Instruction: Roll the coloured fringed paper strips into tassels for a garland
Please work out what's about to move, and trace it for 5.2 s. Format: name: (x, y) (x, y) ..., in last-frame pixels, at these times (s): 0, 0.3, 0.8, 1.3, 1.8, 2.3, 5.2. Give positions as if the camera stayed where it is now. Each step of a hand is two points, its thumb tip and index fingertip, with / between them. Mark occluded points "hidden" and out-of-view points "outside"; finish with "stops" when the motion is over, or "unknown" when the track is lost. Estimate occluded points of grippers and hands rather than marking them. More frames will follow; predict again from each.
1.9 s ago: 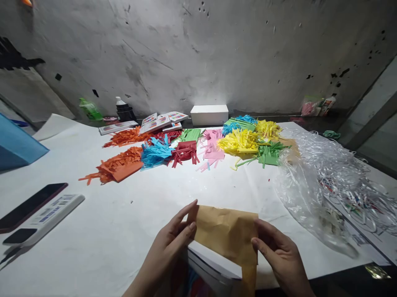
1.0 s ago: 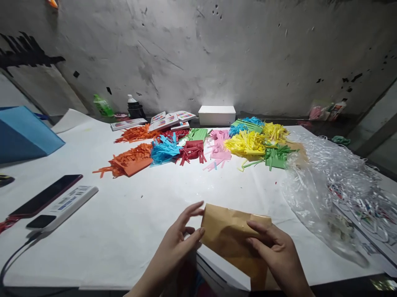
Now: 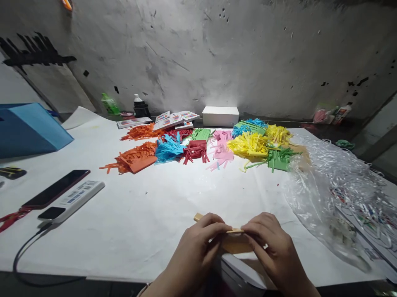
brown paper packet: (234, 240) (235, 245) (235, 243) (241, 234) (237, 224) stops
printed white garland package: (237, 276) (236, 279) (235, 278) (231, 279) (200, 289) (196, 296) (191, 179)
left hand: (223, 236)/(237, 234) (224, 237)/(236, 239) (226, 232)/(232, 239) (218, 230)/(225, 210) (207, 241)/(211, 244) (203, 241)/(208, 248) (169, 175)/(176, 172)
right hand: (249, 233)/(241, 233) (243, 235)/(237, 239) (251, 239)/(239, 236) (259, 210)/(271, 188) (234, 254)/(238, 259) (211, 253)/(214, 255) unknown

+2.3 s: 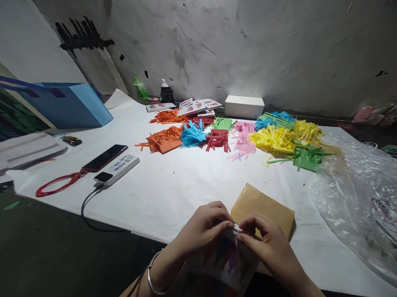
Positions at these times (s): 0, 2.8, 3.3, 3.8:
printed white garland package: (220, 266) (223, 164) (186, 106) (186, 106)
left hand: (232, 222)/(236, 229) (204, 156)/(207, 155) (224, 185)/(225, 168) (218, 216)/(222, 207)

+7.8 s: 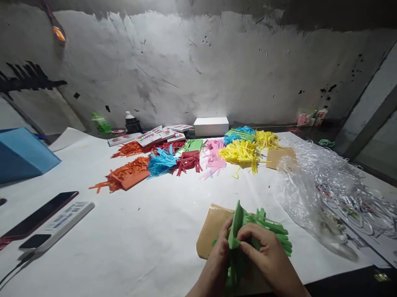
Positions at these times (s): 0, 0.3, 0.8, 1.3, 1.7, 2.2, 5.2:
green fringed paper bundle: (245, 235) (242, 241) (244, 235) (242, 236) (241, 235) (240, 233) (271, 162)
left hand: (228, 238)/(237, 217) (230, 234)/(235, 217) (226, 240)/(237, 221) (230, 234)/(237, 218) (230, 237)/(234, 214) (223, 241)/(221, 212) (289, 236)/(307, 221)
right hand: (236, 243)/(239, 252) (242, 236)/(234, 233) (240, 241)/(232, 243) (239, 234)/(233, 236) (240, 235)/(235, 228) (234, 235)/(234, 230) unknown

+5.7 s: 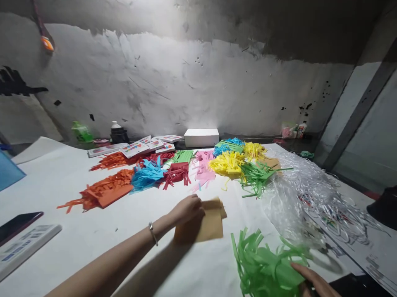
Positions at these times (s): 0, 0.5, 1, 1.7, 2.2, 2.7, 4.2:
brown paper packet: (202, 221) (246, 198) stops
light green fringed paper sheets: (282, 250) (263, 259) (240, 270) (225, 262) (210, 266) (207, 266) (211, 259)
left hand: (208, 209)/(203, 213) (264, 202)/(261, 190) (223, 264)/(235, 254) (217, 259)/(237, 286) (161, 250)/(167, 237) (192, 294)/(202, 294) (198, 285)/(203, 290)

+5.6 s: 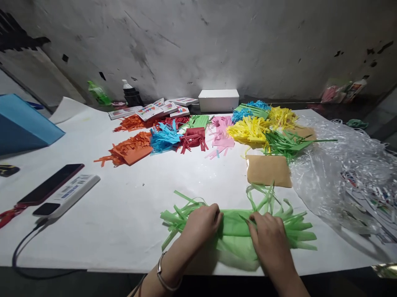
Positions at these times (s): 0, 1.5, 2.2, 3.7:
green fringed tassel strip: (236, 221) (232, 227) (228, 234) (230, 235)
left hand: (218, 213)/(217, 219) (213, 223)/(212, 230) (220, 233)/(220, 240) (215, 230)/(217, 237)
right hand: (252, 217)/(250, 221) (248, 219)/(246, 223) (244, 236)/(238, 242) (244, 227)/(242, 235)

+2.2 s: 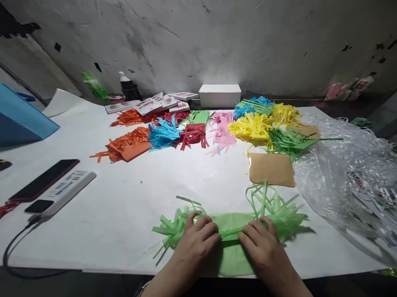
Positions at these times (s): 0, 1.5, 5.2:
green fringed tassel strip: (230, 235) (231, 236) (348, 293)
left hand: (221, 234)/(220, 242) (215, 230)/(217, 238) (344, 278)/(322, 267)
right hand: (247, 238)/(240, 243) (247, 229)/(244, 236) (353, 292)/(339, 290)

